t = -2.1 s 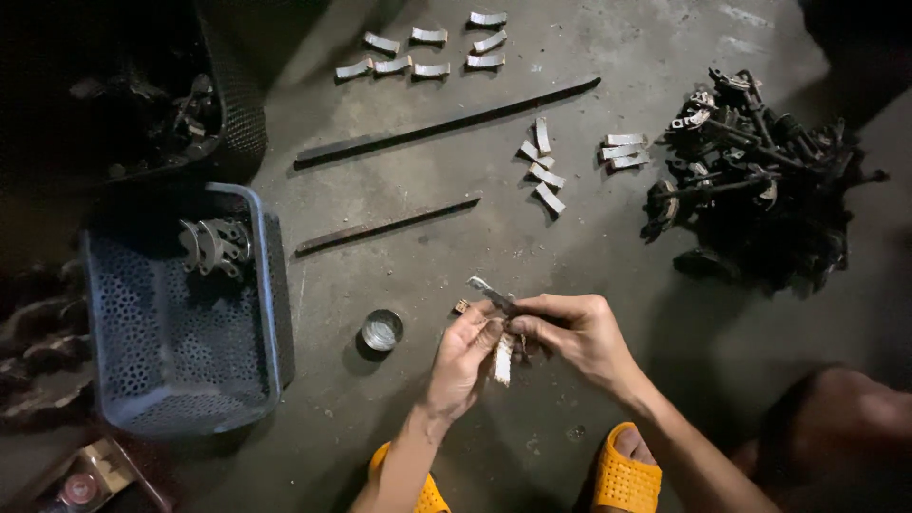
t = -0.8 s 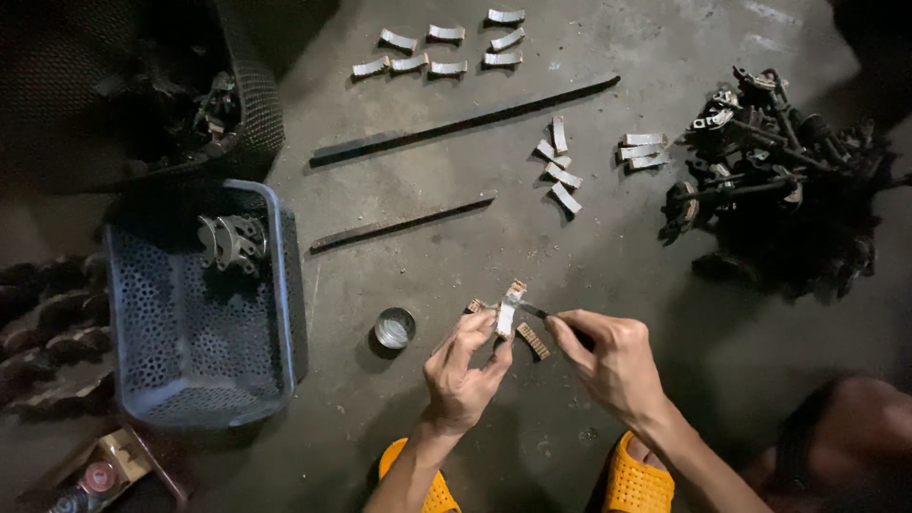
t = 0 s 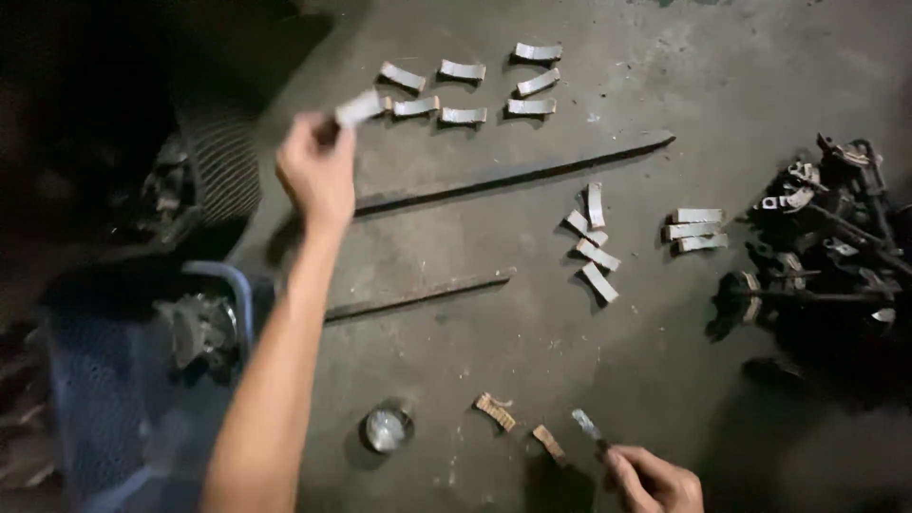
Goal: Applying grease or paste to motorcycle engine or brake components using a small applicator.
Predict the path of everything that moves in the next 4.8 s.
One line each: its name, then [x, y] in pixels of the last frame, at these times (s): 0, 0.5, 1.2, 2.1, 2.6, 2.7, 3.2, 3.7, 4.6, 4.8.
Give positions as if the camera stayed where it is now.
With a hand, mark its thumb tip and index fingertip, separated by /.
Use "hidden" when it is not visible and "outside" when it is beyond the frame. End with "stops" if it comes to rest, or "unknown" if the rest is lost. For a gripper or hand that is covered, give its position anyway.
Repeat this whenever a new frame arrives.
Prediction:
small flat metal applicator: [594, 433] [612, 422] [599, 423] [582, 403] [586, 438] [567, 466] [559, 478] [560, 487] [574, 430] [572, 431]
small curved friction pad: [361, 108] [416, 50] [416, 50] [416, 50] [416, 50] [416, 50] [416, 50] [416, 50] hidden hidden
small curved friction pad: [494, 412] [494, 412] [508, 420] [496, 477] [486, 465] [495, 487] outside outside [489, 405] [489, 405]
left hand: [349, 125]/[337, 128] [355, 32]/[355, 21] [486, 419]/[488, 404] [471, 473]/[470, 451] [475, 476]/[458, 449] [487, 494]/[466, 481] outside outside [398, 443]/[388, 417] [387, 462]/[326, 436]
right hand: [614, 454]/[610, 457] [631, 445]/[625, 443] [620, 455]/[619, 435] [562, 440]/[561, 425] [606, 474]/[592, 467] [590, 500]/[573, 497] [589, 506]/[580, 502] outside/[577, 499] [596, 462]/[580, 455] [591, 460]/[577, 452]

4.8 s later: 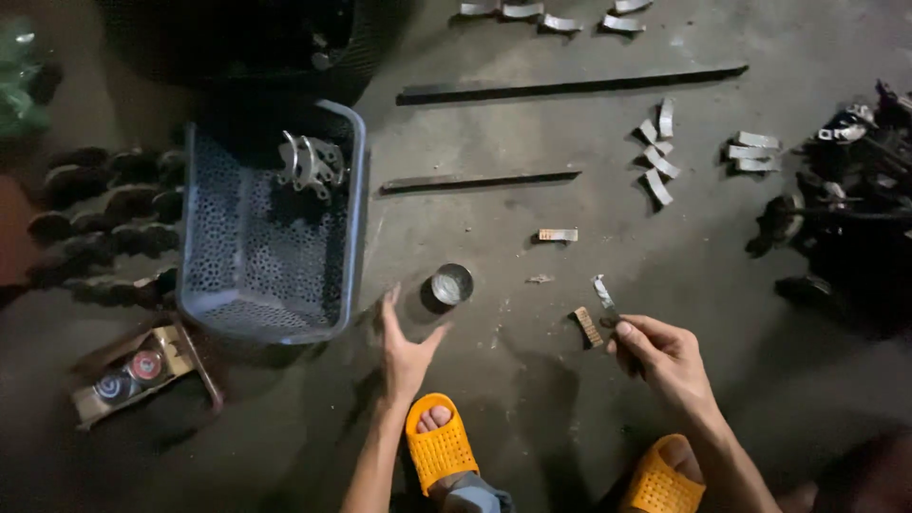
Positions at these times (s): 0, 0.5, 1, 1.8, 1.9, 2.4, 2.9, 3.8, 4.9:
small flat metal applicator: [608, 304] [605, 312] [561, 333] [558, 330] [557, 323] [553, 334] [554, 319] [538, 331] [562, 333]
small round tin of paste: [450, 285] [471, 300] [517, 337] [526, 342] [527, 338] [526, 334] [524, 326] [525, 326] [538, 326]
left hand: [438, 321]/[390, 289] [473, 324]/[446, 285] [458, 300]/[525, 299] [477, 300]/[534, 306] [479, 299]/[535, 304] [481, 292]/[532, 296] [480, 286]/[529, 289] [493, 322]/[526, 287] [502, 306]/[536, 297]
right hand: [625, 325]/[610, 325] [621, 338]/[607, 331] [598, 375]/[591, 328] [599, 368]/[576, 338] [610, 374]/[575, 316] [607, 388]/[565, 328] [608, 346]/[576, 311] [572, 348]/[582, 359] [591, 352]/[578, 333]

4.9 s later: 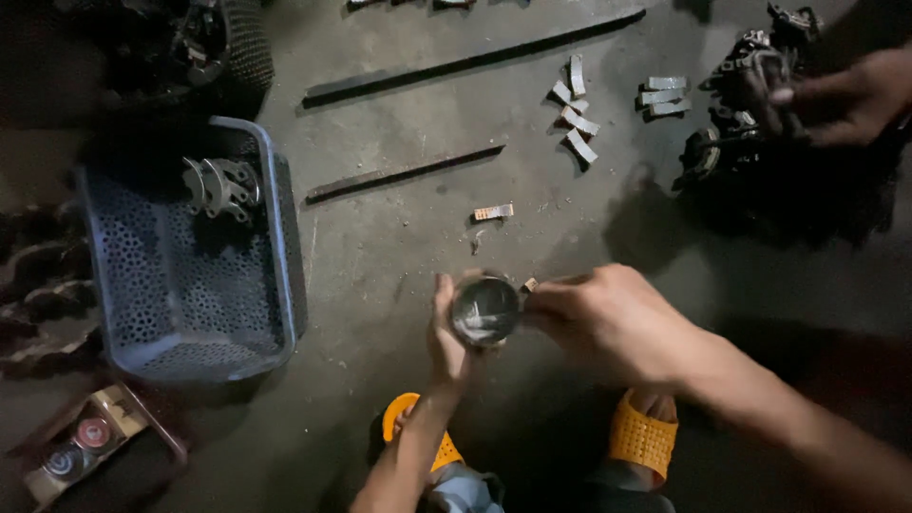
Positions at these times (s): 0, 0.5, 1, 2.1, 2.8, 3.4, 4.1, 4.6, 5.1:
small flat metal applicator: [507, 313] [506, 275] [543, 246] [588, 231] [560, 279] [566, 267] [565, 266] [580, 258] [604, 239]
small round tin of paste: [484, 309] [416, 277] hidden [399, 289] stops
small curved friction pad: [493, 212] [493, 212] [493, 212] [497, 219] [528, 278] [541, 282] [431, 81] outside outside
left hand: [448, 294]/[483, 279] [435, 292]/[401, 264] [448, 252]/[434, 226] [486, 241]/[479, 228] [525, 311]/[502, 309] [544, 317]/[520, 318] [420, 96]/[411, 91] outside [522, 296]/[533, 272]
right hand: [537, 328]/[523, 310] [532, 293]/[525, 285] [562, 263]/[572, 250] [601, 259]/[594, 263] [588, 299]/[581, 304] [590, 292]/[588, 281] [586, 288]/[576, 290] [601, 276]/[595, 274] [623, 263]/[620, 253]

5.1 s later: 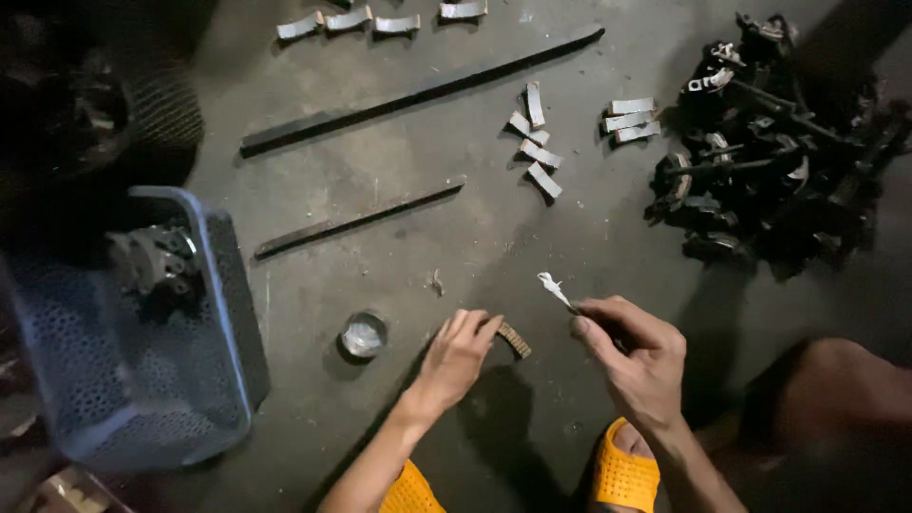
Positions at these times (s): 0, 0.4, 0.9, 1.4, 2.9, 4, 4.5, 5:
small flat metal applicator: [561, 296] [545, 329] [501, 371] [512, 383] [502, 347] [506, 346] [510, 345] [563, 301]
small curved friction pad: [513, 338] [479, 325] [487, 353] [485, 355] [493, 398] [470, 333] [478, 345] [468, 326]
left hand: [489, 342]/[498, 317] [467, 347]/[459, 330] [487, 411]/[466, 401] [488, 403]/[463, 396] [480, 382]/[502, 349] [467, 381]/[445, 375] [480, 391]/[452, 398] [464, 371]/[447, 357]
right hand: [581, 324]/[578, 310] [560, 353]/[568, 338] [526, 391]/[520, 406] [544, 411]/[544, 396] [528, 379]/[518, 355] [528, 360]/[521, 365] [530, 363]/[526, 353] [586, 332]/[573, 329]

